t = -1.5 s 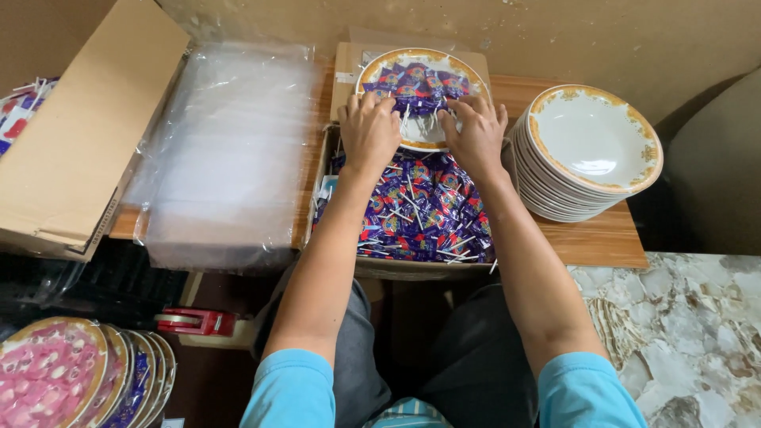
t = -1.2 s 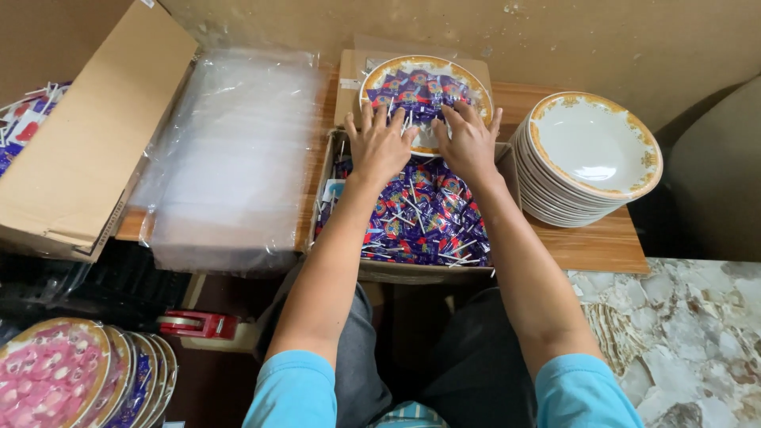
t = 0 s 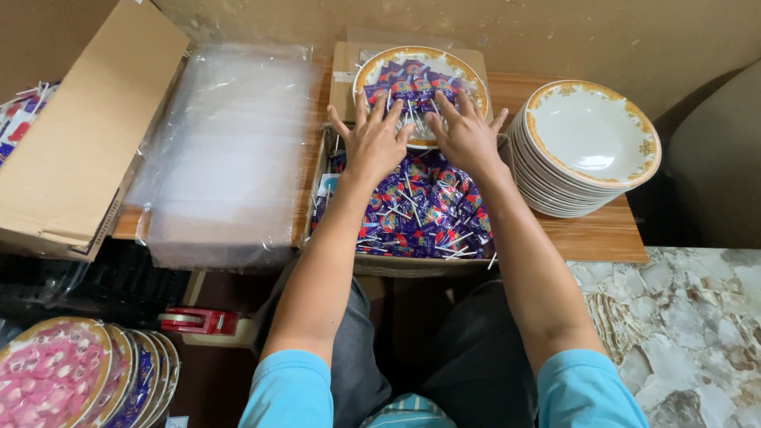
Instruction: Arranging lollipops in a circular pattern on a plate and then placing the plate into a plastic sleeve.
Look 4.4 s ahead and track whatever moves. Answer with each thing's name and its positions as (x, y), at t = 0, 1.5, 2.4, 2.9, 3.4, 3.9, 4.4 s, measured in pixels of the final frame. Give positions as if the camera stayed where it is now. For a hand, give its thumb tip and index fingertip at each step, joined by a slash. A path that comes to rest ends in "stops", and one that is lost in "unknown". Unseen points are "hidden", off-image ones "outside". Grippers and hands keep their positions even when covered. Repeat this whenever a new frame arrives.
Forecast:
purple-wrapped lollipop: hidden hidden hidden (390, 173) (397, 140) (411, 119) (398, 109)
purple-wrapped lollipop: hidden hidden (462, 180) (469, 174) (475, 112) (465, 90) (464, 92)
left hand: (411, 125)/(403, 106) (374, 183)/(381, 187) (370, 185)/(375, 184) (376, 190)/(378, 189) (372, 162)/(373, 160) (393, 142)/(395, 139) (383, 131)/(385, 129)
right hand: (429, 116)/(436, 95) (487, 260)/(484, 249) (479, 166)/(475, 156) (481, 183)/(482, 174) (486, 135)/(489, 131) (477, 108)/(481, 110) (474, 106)/(477, 107)

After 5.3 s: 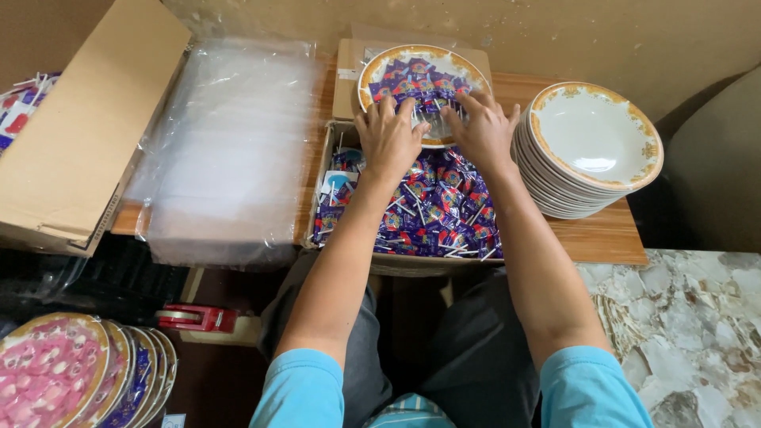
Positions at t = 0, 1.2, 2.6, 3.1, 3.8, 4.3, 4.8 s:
purple-wrapped lollipop: hidden hidden (412, 157) (385, 112) (399, 108) (410, 98) (409, 95)
purple-wrapped lollipop: hidden hidden (459, 156) (457, 107) (463, 101) (443, 97) (440, 92)
left hand: (428, 124)/(412, 103) (396, 145)/(398, 147) (376, 163)/(381, 164) (371, 136)/(373, 135) (388, 131)/(389, 131) (407, 115)/(405, 111) (415, 114)/(410, 98)
right hand: (444, 111)/(456, 96) (477, 141)/(469, 145) (490, 162)/(490, 154) (479, 130)/(479, 126) (475, 113)/(477, 112) (449, 115)/(452, 110) (430, 116)/(442, 100)

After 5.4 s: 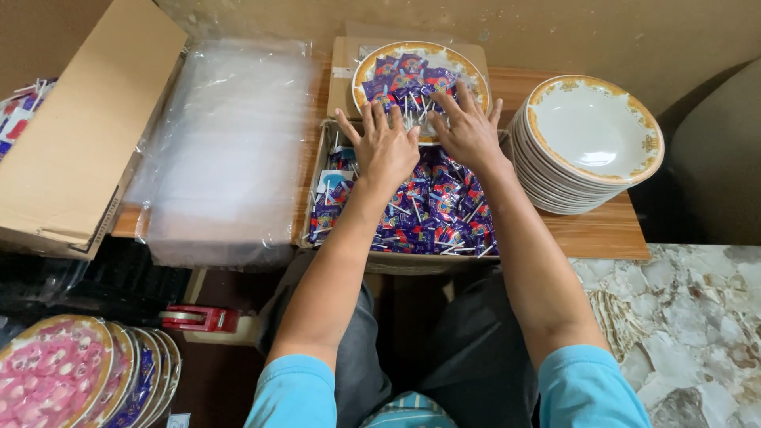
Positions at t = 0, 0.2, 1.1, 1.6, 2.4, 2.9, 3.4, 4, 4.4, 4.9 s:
purple-wrapped lollipop: hidden hidden hidden hidden hidden (385, 163) (389, 120) (409, 109) (409, 100) (390, 97)
purple-wrapped lollipop: hidden hidden hidden hidden hidden (464, 190) (463, 112) (452, 115) stops
left hand: (417, 129)/(396, 110) (414, 120)/(395, 101) (380, 180)/(380, 182) (378, 161)/(380, 162) (373, 169)/(377, 168) (363, 183)/(366, 177) (378, 155)/(377, 150) (398, 133)/(398, 132) (405, 118)/(399, 118) (407, 123)/(408, 112)
right hand: (427, 113)/(430, 95) (430, 114)/(431, 96) (472, 151)/(464, 153) (453, 173)/(453, 166) (477, 160)/(474, 148) (491, 189)/(489, 185) (480, 132)/(482, 127) (471, 104)/(474, 101) (460, 108)/(463, 106) (421, 127)/(448, 104)

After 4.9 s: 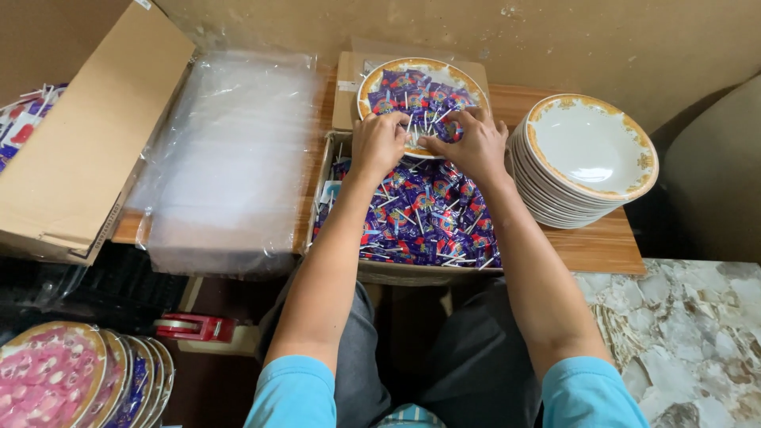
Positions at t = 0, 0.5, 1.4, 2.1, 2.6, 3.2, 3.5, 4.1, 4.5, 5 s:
left hand: (409, 136)/(410, 125) (385, 117)/(386, 111) (381, 129)/(382, 107) (373, 175)/(377, 172) (397, 187)/(394, 174) (362, 164)/(372, 160) (367, 169)/(381, 175) (392, 204)/(376, 199) (380, 199)/(374, 200) (377, 200)/(374, 201)
right hand: (422, 140)/(448, 118) (437, 138)/(449, 108) (436, 131)/(436, 107) (470, 177)/(465, 169) (460, 200)/(463, 176) (458, 180)/(466, 174) (460, 189)/(469, 179) (465, 193)/(477, 176) (448, 194)/(456, 165) (449, 213)/(464, 211)

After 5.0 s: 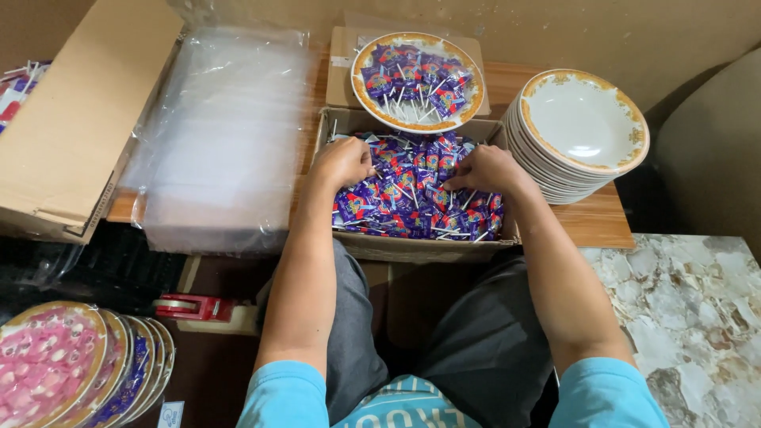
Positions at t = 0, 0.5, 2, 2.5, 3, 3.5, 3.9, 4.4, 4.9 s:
purple-wrapped lollipop: hidden (393, 109) (397, 97) (400, 86) (393, 83) (390, 83) (390, 83) hidden hidden
purple-wrapped lollipop: hidden (447, 146) (444, 99) (441, 86) (434, 84) (438, 85) (438, 85) hidden hidden
left hand: (373, 173)/(369, 175) (384, 133)/(383, 135) (387, 115)/(388, 117) (397, 97)/(390, 93) (407, 101)/(400, 88) (405, 99)/(385, 70) (390, 100)/(374, 70) (367, 88)/(357, 56) (367, 93)/(355, 68)
right hand: (443, 186)/(458, 184) (461, 161)/(458, 163) (459, 88)/(464, 93) (449, 93)/(453, 95) (424, 97)/(433, 89) (420, 101)/(444, 72) (424, 104)/(434, 81) (480, 97)/(493, 80) (469, 105)/(484, 80)

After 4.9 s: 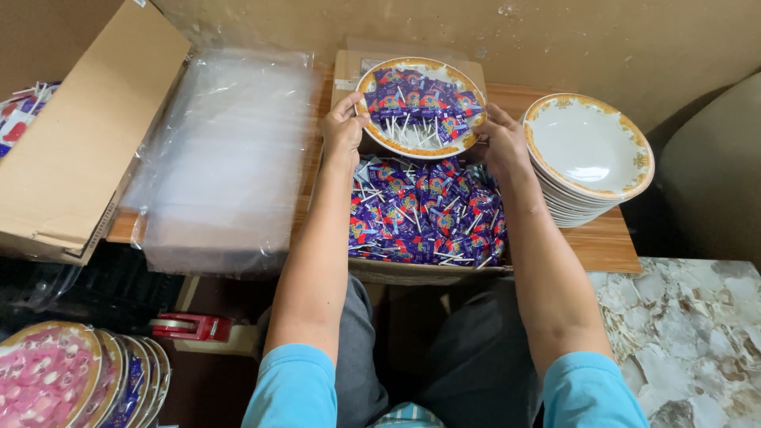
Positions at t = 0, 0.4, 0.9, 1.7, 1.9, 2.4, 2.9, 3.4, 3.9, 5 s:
gold-rimmed plate of purple lollipops: (421, 107) (422, 109) (422, 106) (422, 105) (424, 106) (423, 106) (434, 99) (432, 88) (430, 84) (414, 95)
left hand: (370, 117)/(359, 91) (369, 113)/(351, 100) (370, 125)/(359, 95) (374, 123)/(366, 97) (373, 121)/(366, 97) (367, 120)/(362, 97) (383, 133)/(383, 107) (388, 120)/(400, 111) (383, 130)/(398, 95) (390, 120)/(366, 104)
right hand: (473, 129)/(487, 104) (474, 129)/(487, 118) (478, 127)/(487, 103) (428, 132)/(458, 89) (454, 117)/(494, 87) (460, 132)/(461, 138) (466, 125)/(467, 129) (469, 119)/(471, 121) (468, 118)/(469, 119) (443, 127)/(435, 132)

